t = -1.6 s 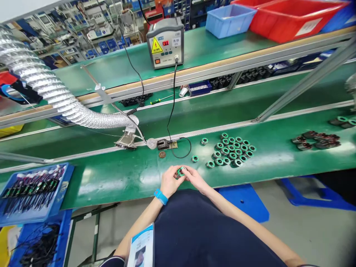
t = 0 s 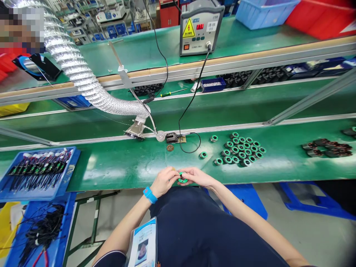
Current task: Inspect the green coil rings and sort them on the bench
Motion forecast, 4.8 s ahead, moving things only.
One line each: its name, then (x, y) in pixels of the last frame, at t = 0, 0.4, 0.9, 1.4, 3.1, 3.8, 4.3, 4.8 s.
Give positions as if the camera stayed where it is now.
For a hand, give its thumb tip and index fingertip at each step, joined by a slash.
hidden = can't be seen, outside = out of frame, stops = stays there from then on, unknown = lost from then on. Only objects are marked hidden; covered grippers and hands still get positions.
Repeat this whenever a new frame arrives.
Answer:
green coil ring: (182, 178) (183, 181) (181, 171) (179, 166) (227, 168) (250, 176) (256, 162) (264, 160)
green coil ring: (202, 155) (202, 155) (202, 155) (202, 155) (202, 155) (202, 159) (202, 162) (229, 172)
left hand: (179, 177)/(180, 177) (179, 181)/(179, 180) (179, 178)/(179, 172) (174, 169)/(174, 171) (212, 167)/(210, 169) (217, 161)/(217, 155) (210, 163)/(208, 158) (246, 176)/(239, 168)
right hand: (183, 176)/(176, 175) (183, 176)/(176, 182) (183, 168)/(177, 172) (182, 166)/(177, 160) (220, 169)/(221, 167) (242, 175)/(243, 177) (249, 162)/(249, 165) (249, 172)/(238, 169)

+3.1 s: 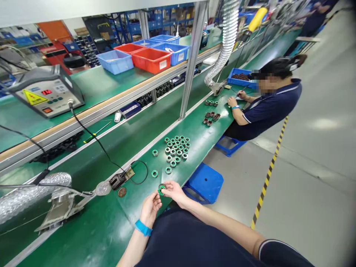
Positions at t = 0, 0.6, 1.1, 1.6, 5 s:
green coil ring: (162, 189) (186, 175) (183, 160) stops
green coil ring: (155, 174) (157, 178) (158, 182) (175, 180) (267, 127)
left hand: (158, 191)/(158, 193) (163, 176)/(161, 171) (162, 180)/(159, 177) (182, 178)/(176, 174) unknown
right hand: (160, 191)/(164, 185) (185, 173)/(187, 173) (183, 158)/(185, 160) (180, 174)/(176, 175) (285, 112)/(275, 125)

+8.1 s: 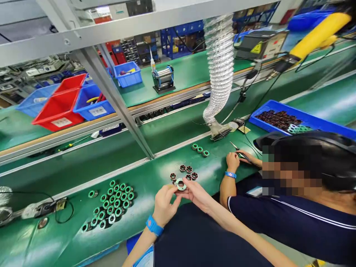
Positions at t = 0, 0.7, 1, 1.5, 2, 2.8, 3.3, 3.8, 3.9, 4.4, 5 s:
green coil ring: (181, 185) (170, 179) (170, 181) (170, 182) (172, 185) (169, 187) (165, 187) (164, 186) (164, 186) (159, 181) (148, 182)
green coil ring: (195, 147) (195, 147) (195, 147) (195, 147) (195, 147) (195, 147) (195, 147) (195, 147) (195, 147) (195, 147) (184, 155)
left hand: (178, 194)/(178, 189) (168, 189)/(168, 186) (168, 190)/(169, 188) (168, 189)/(167, 190) (167, 187)/(167, 191) (163, 194)/(164, 199) (161, 195)/(163, 199) (167, 194)/(161, 181) (167, 190)/(164, 181) (164, 179)/(158, 177) (169, 173)/(166, 170)
right hand: (183, 178)/(177, 187) (173, 174)/(168, 181) (174, 176)/(170, 184) (173, 187)/(171, 177) (174, 186)/(172, 183) (166, 196)/(171, 185) (162, 197)/(167, 186) (165, 188)/(164, 186) (165, 185)/(163, 185) (180, 157)/(180, 154) (183, 155)/(182, 148)

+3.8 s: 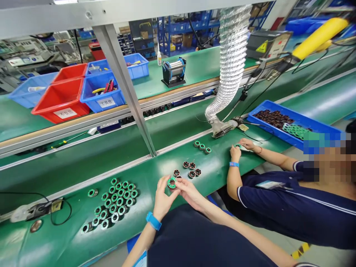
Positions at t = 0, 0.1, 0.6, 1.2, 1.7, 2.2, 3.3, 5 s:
green coil ring: (172, 182) (171, 182) (164, 178) (151, 179) stops
green coil ring: (197, 144) (197, 144) (197, 144) (187, 151) (171, 174) (166, 181) (180, 192) (174, 192)
left hand: (177, 189)/(171, 176) (177, 186)/(173, 177) (170, 175)/(163, 174) (175, 170)/(171, 167) (176, 174)/(167, 169) (164, 191)/(157, 174) (185, 200)/(181, 186) (179, 198)/(172, 197)
right hand: (176, 184)/(173, 181) (176, 180)/(172, 181) (185, 153)/(185, 151) (187, 151)/(186, 145) (171, 180)/(170, 169) (165, 192)/(162, 184) (182, 189)/(177, 189) (172, 190)/(173, 190)

